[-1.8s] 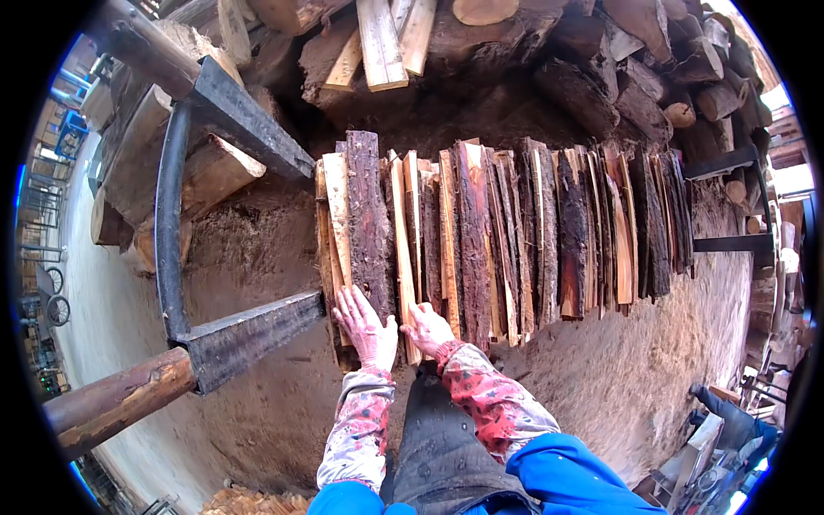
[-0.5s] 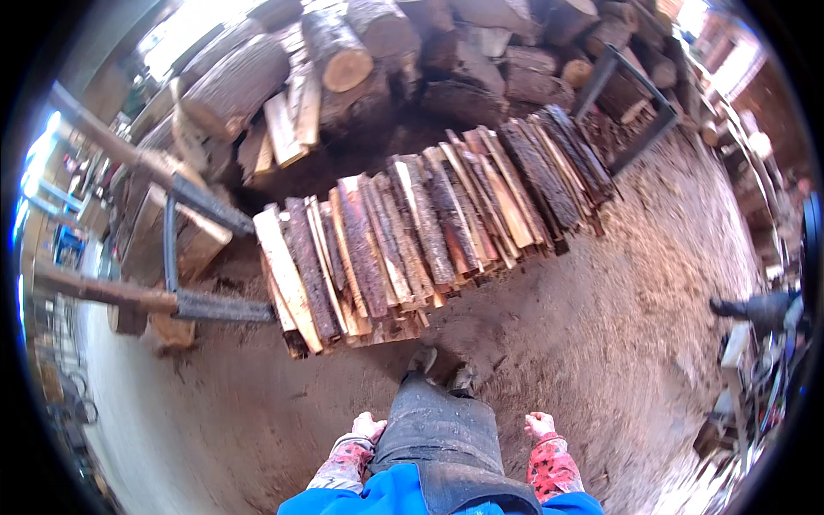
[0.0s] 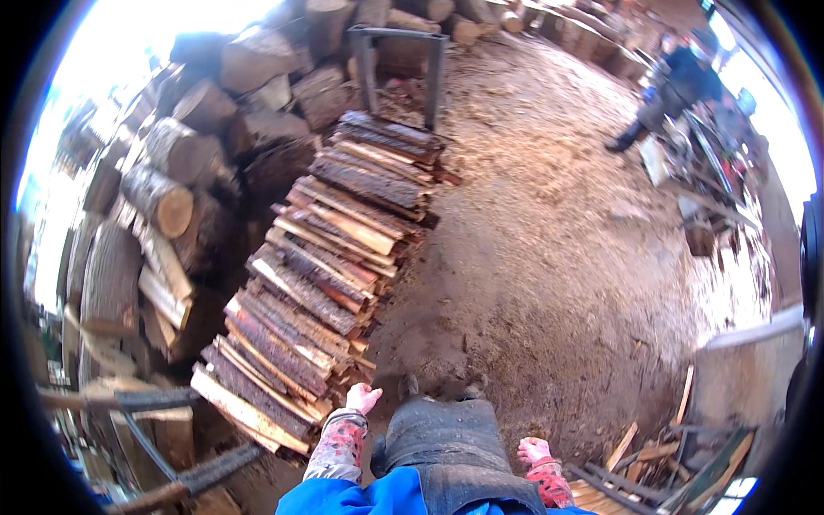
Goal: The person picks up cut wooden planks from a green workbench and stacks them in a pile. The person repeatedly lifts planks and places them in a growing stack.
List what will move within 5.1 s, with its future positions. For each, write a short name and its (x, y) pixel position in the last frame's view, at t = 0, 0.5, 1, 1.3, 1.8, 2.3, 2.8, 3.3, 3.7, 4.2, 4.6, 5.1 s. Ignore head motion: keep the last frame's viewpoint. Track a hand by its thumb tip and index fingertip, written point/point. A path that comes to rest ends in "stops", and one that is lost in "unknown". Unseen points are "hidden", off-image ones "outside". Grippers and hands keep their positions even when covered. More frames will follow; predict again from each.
bundle of dark bark slabs: hidden hidden outside outside outside outside outside outside outside outside outside (658, 509)
left hand: (382, 389)/(372, 391) (458, 379)/(450, 382) (494, 350)/(486, 355) (526, 322)/(518, 323) (607, 290)/(596, 288) (632, 338)/(625, 334) (682, 380)/(680, 378) (680, 490)/(681, 492) outside outside outside (662, 505)/(658, 508)
right hand: (521, 440)/(522, 442) (517, 461)/(511, 464) (555, 433)/(551, 437) (570, 426)/(563, 430) (596, 431)/(590, 432) (620, 452)/(611, 457) (643, 452)/(638, 451) (660, 497)/(656, 501) outside outside outside (654, 507)/(646, 512)

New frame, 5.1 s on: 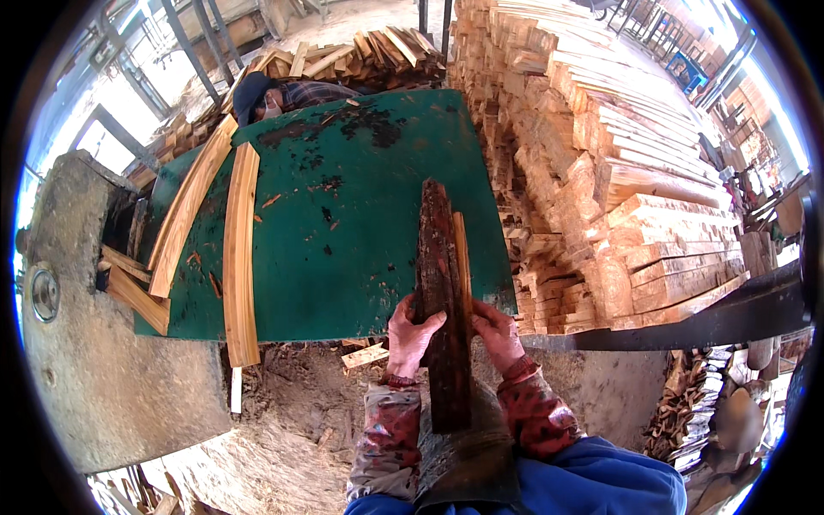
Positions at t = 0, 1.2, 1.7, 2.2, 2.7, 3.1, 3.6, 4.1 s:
bundle of dark bark slabs: (445, 303) (470, 459) (556, 472) (686, 459) (709, 434) hidden hidden hidden
left hand: (444, 313)/(424, 292) (451, 453)/(466, 445) (499, 461)/(497, 464) (512, 466)/(506, 472) (495, 479)/(492, 486) (466, 486)/(464, 492) (412, 495)/(415, 497) (397, 504)/(404, 504)
right hand: (474, 317)/(470, 302) (463, 480)/(472, 448) (557, 481)/(561, 467) (699, 473)/(699, 468) (577, 467)/(575, 469) (543, 468)/(544, 465) (499, 480)/(501, 475) (454, 435)/(463, 433)

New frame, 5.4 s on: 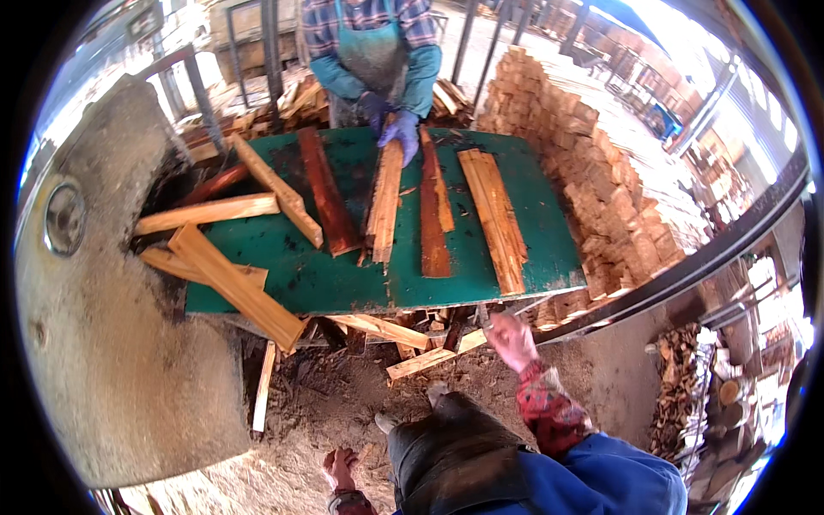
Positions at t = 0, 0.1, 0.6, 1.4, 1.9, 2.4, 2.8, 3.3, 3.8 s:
bundle of thin light planks: (493, 219) (493, 219) (497, 203) (517, 254) (495, 257) (281, 394) (278, 394) (263, 382) (222, 364)
wide tan plank: (237, 287) (237, 287) (237, 287) (237, 287) (237, 287) (237, 287) (237, 287) (226, 273) (219, 281)
left hand: (338, 449)/(343, 450) (340, 449)/(346, 451) (365, 467)/(370, 478) (368, 440)/(373, 442) (355, 411)/(357, 408) (311, 407)/(313, 399) (283, 402)/(280, 403) (273, 389)/(274, 390) (232, 371)/(232, 369)
right hand: (486, 332)/(492, 318) (495, 300)/(507, 282) (502, 245)/(515, 227) (517, 281)/(530, 260) (506, 353)/(531, 303) (389, 430)/(354, 397) (323, 388)/(299, 358) (272, 327)/(258, 291) (337, 219)/(333, 200)

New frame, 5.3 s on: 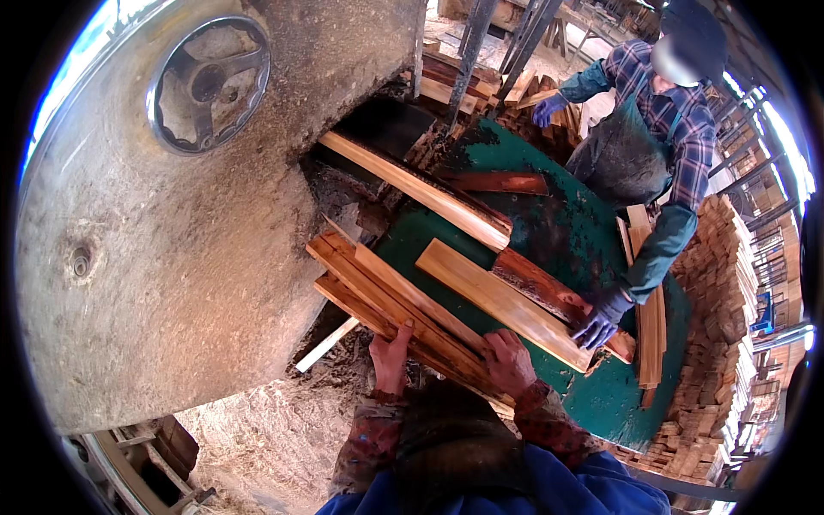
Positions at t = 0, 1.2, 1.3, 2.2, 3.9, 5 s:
wide tan plank: (418, 299) (393, 287) (393, 287) (397, 291) (401, 302) hidden
thin plank with oval grain: hidden hidden hidden (336, 160) (359, 186) (404, 308)
right hand: (489, 351)/(487, 337) (436, 356)/(438, 322) (436, 354)/(438, 320) (461, 360)/(454, 341) (385, 228)/(392, 190) (485, 386)/(477, 361)

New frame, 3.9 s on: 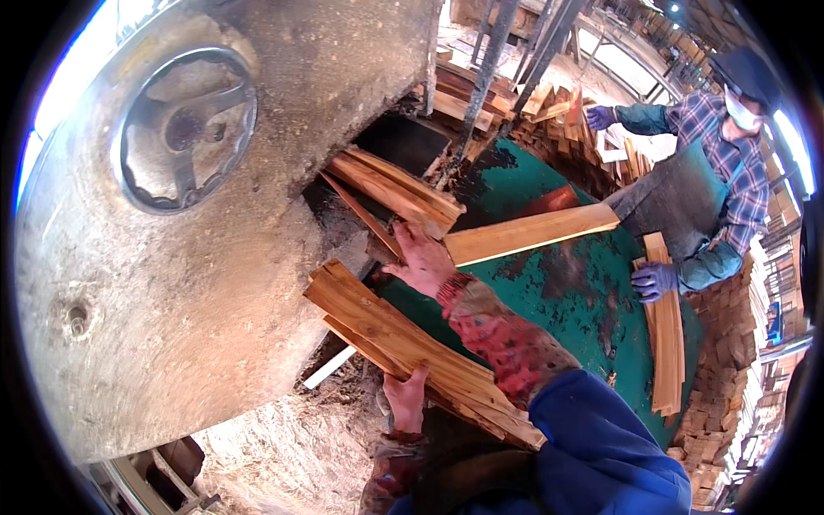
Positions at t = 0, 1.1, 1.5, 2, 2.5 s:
bundle of thin light planks: (412, 358) (405, 361) (430, 370) stops
thin plank with oval grain: (367, 219) (415, 352) (430, 365) stops
short reddish bark slab: (543, 206) (543, 206) (543, 206) (556, 216) (606, 277)
left hand: (426, 362)/(407, 351) (415, 366)/(402, 357) (418, 366)/(399, 354) (414, 367)/(395, 356) (411, 369)/(391, 358)
right hand: (395, 266)/(403, 224) (494, 427)/(488, 402) (546, 297)/(548, 257) (531, 264)/(527, 225) (564, 301)/(575, 270)

